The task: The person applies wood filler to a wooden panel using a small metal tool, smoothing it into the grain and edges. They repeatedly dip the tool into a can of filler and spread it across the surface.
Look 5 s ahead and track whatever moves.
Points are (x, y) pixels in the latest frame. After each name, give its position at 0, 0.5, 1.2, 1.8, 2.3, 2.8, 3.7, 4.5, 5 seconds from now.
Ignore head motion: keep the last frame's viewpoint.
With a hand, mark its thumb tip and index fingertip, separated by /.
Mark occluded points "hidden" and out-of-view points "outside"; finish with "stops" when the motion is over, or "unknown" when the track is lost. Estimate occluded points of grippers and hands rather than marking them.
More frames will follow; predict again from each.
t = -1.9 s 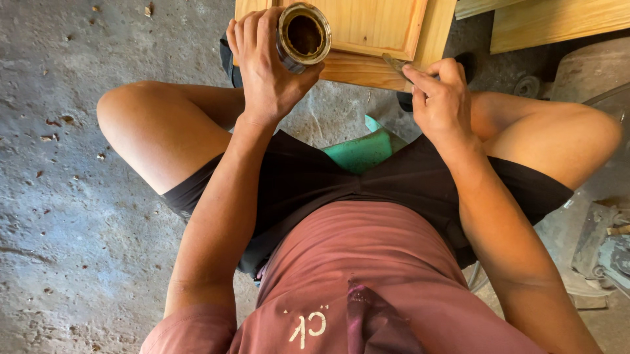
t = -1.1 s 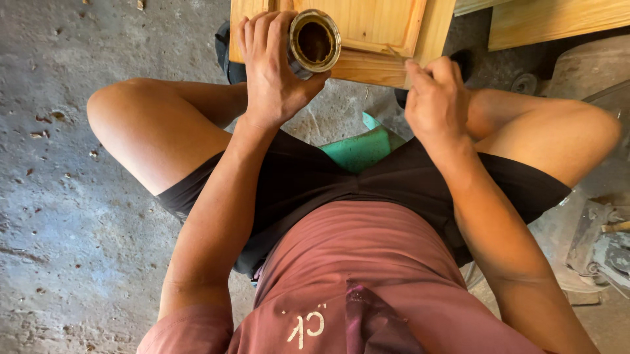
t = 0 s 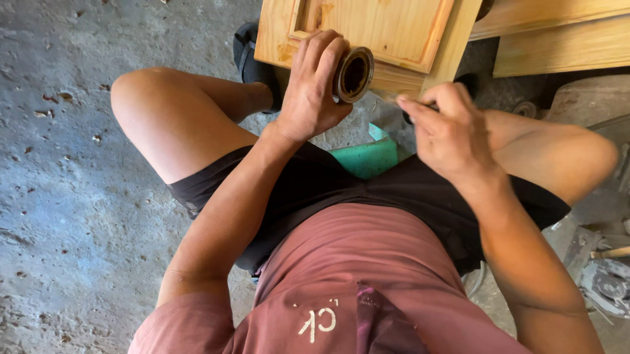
small open metal can: (349, 75) (361, 86) (342, 63) (341, 64) (340, 67) (341, 61) (340, 63) (330, 38) (339, 38)
small metal knife: (404, 102) (405, 92) (446, 87) (442, 87) (440, 97) (438, 85) (444, 50) (486, 12) (449, 51)
left hand: (346, 95)/(347, 39) (352, 102)/(373, 55) (344, 87)/(333, 35) (344, 87)/(333, 35) (344, 86)/(333, 35) (342, 86)/(333, 34) (342, 86)/(333, 32) (345, 65)/(322, 6) (348, 67)/(332, 3)
right hand: (415, 110)/(400, 97) (409, 95)/(402, 83) (462, 96)/(457, 88) (459, 96)/(448, 87) (451, 101)/(438, 93) (446, 101)/(435, 92) (455, 58)/(447, 46) (487, 29)/(485, 14) (447, 58)/(444, 38)

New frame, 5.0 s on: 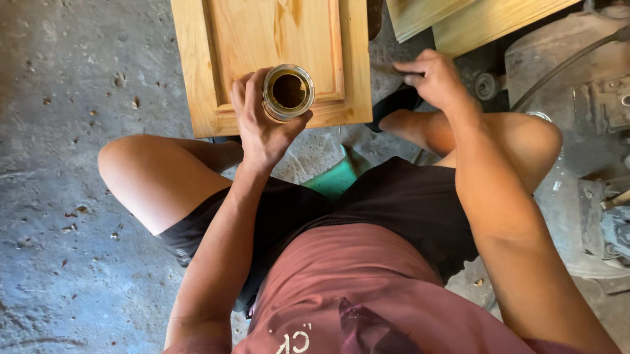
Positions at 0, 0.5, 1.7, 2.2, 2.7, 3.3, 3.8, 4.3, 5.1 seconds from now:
small open metal can: (287, 93) (292, 95) (293, 95) (294, 98) (298, 89) outside outside (404, 22) outside
small metal knife: (406, 72) (402, 46) (373, 67) (376, 70) (446, 31) (496, 53) (524, 64) (550, 54) outside
left hand: (304, 114)/(273, 70) (306, 116)/(277, 73) (306, 117)/(277, 75) (306, 119)/(276, 77) (310, 109)/(287, 65) (437, 27)/outside (511, 14)/outside (416, 51)/outside (350, 83)/(322, 52)
right hand: (406, 78)/(398, 62) (417, 51)/(405, 45) (382, 70)/(369, 64) (387, 72)/(374, 64) (462, 31)/(458, 30) (474, 68)/(473, 57) (525, 72)/(523, 72) outside outside

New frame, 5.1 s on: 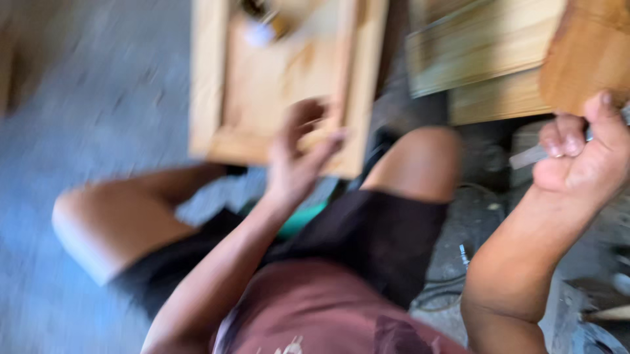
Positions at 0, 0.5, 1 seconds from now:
small metal knife: (561, 146) (297, 163) (258, 153)
thin wooden palette with filler: (594, 49) (211, 161) (238, 163)
left hand: (336, 140)/(320, 112) (227, 186)/(228, 171) (244, 192)/(247, 177)
right hand: (610, 98)/(598, 103) (297, 178)/(295, 161) (276, 158)/(260, 153)

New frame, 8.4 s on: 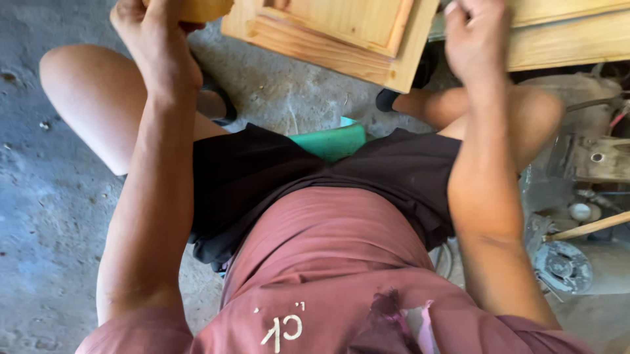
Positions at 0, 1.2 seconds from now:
small metal knife: (448, 5) (540, 3)
wooden cabinet door panel: (340, 22) outside
right hand: (462, 4)/(458, 7) outside

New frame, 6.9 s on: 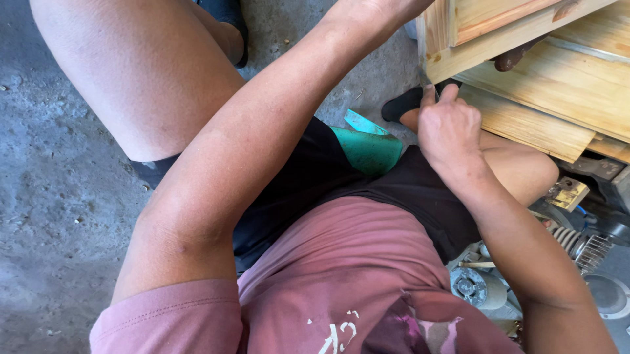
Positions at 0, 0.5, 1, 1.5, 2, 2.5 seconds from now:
small metal knife: (429, 84) (431, 85) (426, 96) (555, 35) (438, 95) (474, 82)
thin wooden palette with filler: hidden hidden hidden (488, 10) (517, 1) outside
right hand: (431, 103)/(435, 85) (419, 110)/(437, 89) (438, 107)/(439, 86) (527, 63)/(565, 34) (448, 86)/(459, 70) (478, 86)/(482, 83)

